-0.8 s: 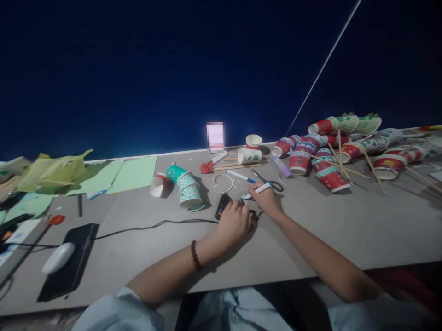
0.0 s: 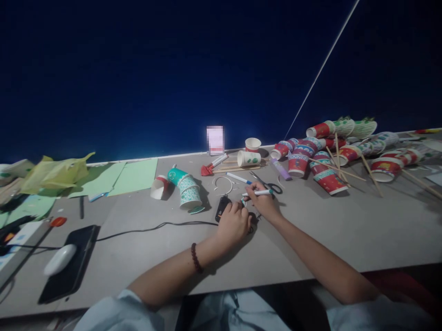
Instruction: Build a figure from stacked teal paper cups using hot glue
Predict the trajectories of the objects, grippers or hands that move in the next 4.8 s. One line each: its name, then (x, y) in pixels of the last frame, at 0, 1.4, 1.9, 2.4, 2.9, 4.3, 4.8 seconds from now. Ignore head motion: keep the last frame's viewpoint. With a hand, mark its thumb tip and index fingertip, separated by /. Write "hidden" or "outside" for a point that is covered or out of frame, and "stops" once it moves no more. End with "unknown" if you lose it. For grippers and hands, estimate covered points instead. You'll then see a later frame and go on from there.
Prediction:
white marker with teal cap: (258, 193) (280, 208) (274, 213) (268, 217) (277, 185) (268, 195) (268, 195)
stacked teal paper cup figure: (186, 188) (186, 188) (186, 188) (186, 188) (186, 188) (188, 178) (189, 182)
left hand: (251, 216)/(246, 215) (245, 206)/(242, 204) (247, 209)/(243, 207) (246, 212)/(247, 208) (202, 180)/(195, 172) (178, 181)/(186, 176) (179, 184)/(190, 176)
right hand: (246, 187)/(250, 192) (256, 187)/(257, 198) (257, 187)/(247, 199) (251, 196)/(239, 202) (263, 183)/(263, 175) (243, 202)/(242, 198) (243, 199)/(244, 200)

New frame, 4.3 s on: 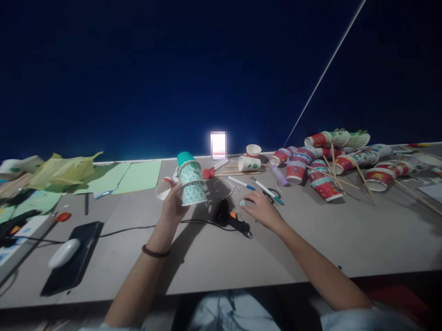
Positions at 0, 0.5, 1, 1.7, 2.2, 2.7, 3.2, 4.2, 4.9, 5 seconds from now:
stacked teal paper cup figure: (191, 179) (192, 183) (213, 196) (216, 200) (218, 200) (218, 199) (218, 199) (223, 206) stops
small teal and white paper cutout: (242, 203) (244, 203) (243, 197) (232, 192) (232, 191) (231, 190) (232, 189) (241, 188) stops
left hand: (183, 181)/(189, 177) (184, 184)/(194, 178) (211, 210)/(206, 181) (219, 215)/(208, 181) (220, 209)/(207, 179) (220, 208)/(206, 178) (222, 210)/(206, 179) (225, 218)/(214, 182) (222, 217)/(216, 183) (221, 216)/(215, 183)
right hand: (243, 205)/(242, 201) (242, 202)/(244, 203) (244, 193)/(247, 190) (233, 191)/(237, 189) (233, 190)/(238, 191) (233, 192)/(238, 191) (233, 193)/(238, 192) (243, 186)/(248, 184) (245, 185)/(247, 180) (247, 184)/(250, 179)

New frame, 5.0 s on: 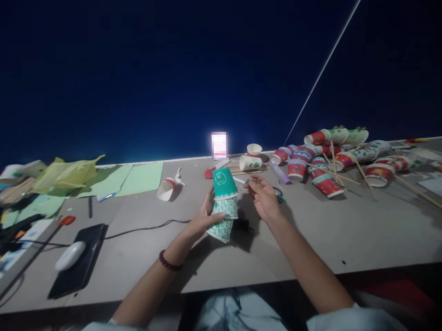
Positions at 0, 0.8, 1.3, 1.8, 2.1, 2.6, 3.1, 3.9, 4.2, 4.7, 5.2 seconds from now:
stacked teal paper cup figure: (224, 204) (219, 195) (210, 191) (211, 191) (211, 191) (223, 198) (223, 199) (223, 199) (223, 199) stops
small teal and white paper cutout: (245, 186) (243, 191) (228, 195) (229, 195) (229, 195) (238, 190) (238, 190) (238, 190) (238, 190) stops
left hand: (226, 214)/(218, 182) (217, 202)/(212, 182) (213, 197)/(206, 181) (216, 199)/(209, 184) (216, 198)/(209, 182) (224, 207)/(222, 188) (226, 208)/(223, 190) (227, 208)/(224, 190) (225, 208)/(223, 189) (221, 204)/(218, 187) (224, 206)/(218, 188)
right hand: (250, 182)/(252, 177) (246, 186)/(244, 182) (230, 200)/(231, 193) (230, 200)/(229, 194) (230, 200)/(231, 194) (238, 192)/(241, 185) (237, 192)/(241, 186) (237, 192)/(240, 187) (238, 191)/(239, 186) (240, 190)/(242, 186) (236, 194)/(237, 191)

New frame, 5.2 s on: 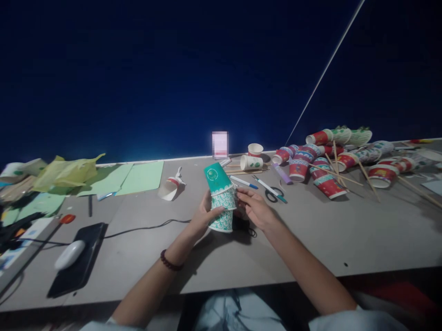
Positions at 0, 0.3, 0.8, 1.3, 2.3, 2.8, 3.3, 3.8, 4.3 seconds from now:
stacked teal paper cup figure: (221, 197) (221, 197) (220, 196) (220, 195) (218, 195) (195, 187) (187, 191) (177, 196) (177, 196)
small teal and white paper cutout: (235, 191) (235, 191) (234, 191) (234, 193) (234, 192) (239, 194) (237, 196) (229, 205) (227, 200)
left hand: (224, 206)/(219, 187) (225, 206)/(219, 188) (225, 205)/(218, 187) (224, 204)/(217, 187) (217, 202)/(217, 187) (200, 191)/(195, 179) unknown
right hand: (237, 194)/(238, 191) (236, 195)/(237, 192) (235, 195)/(235, 191) (234, 197)/(235, 191) (236, 194)/(236, 190) (240, 191)/(242, 186) (239, 192)/(238, 188) (228, 207)/(225, 197) (231, 204)/(229, 197)

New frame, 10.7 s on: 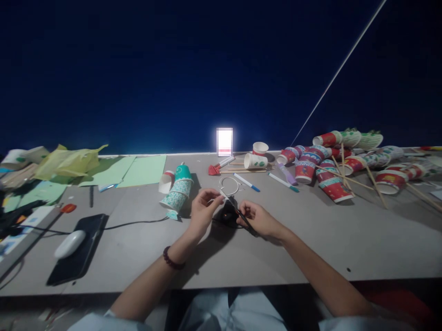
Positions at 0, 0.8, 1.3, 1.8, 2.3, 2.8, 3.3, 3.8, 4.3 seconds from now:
small teal and white paper cutout: (224, 195) (224, 196) (225, 196) (225, 197) (230, 203) (237, 209) (241, 212) (246, 202) (250, 199)
black scissors: (240, 213) (243, 216) (244, 202) (268, 187) stops
left hand: (223, 196)/(219, 195) (223, 196)/(217, 195) (224, 197)/(219, 194) (224, 197)/(219, 197) (226, 208)/(228, 213) (233, 213)/(232, 216) (238, 218)/(241, 220) (234, 216)/(238, 218) (184, 188)/(177, 182)
right hand: (234, 223)/(246, 215) (234, 219)/(247, 214) (239, 208)/(249, 207) (270, 191)/(273, 192) (272, 193)/(272, 193) (254, 193)/(252, 197) (239, 210)/(243, 213) (245, 201)/(248, 203) (254, 199)/(253, 196)

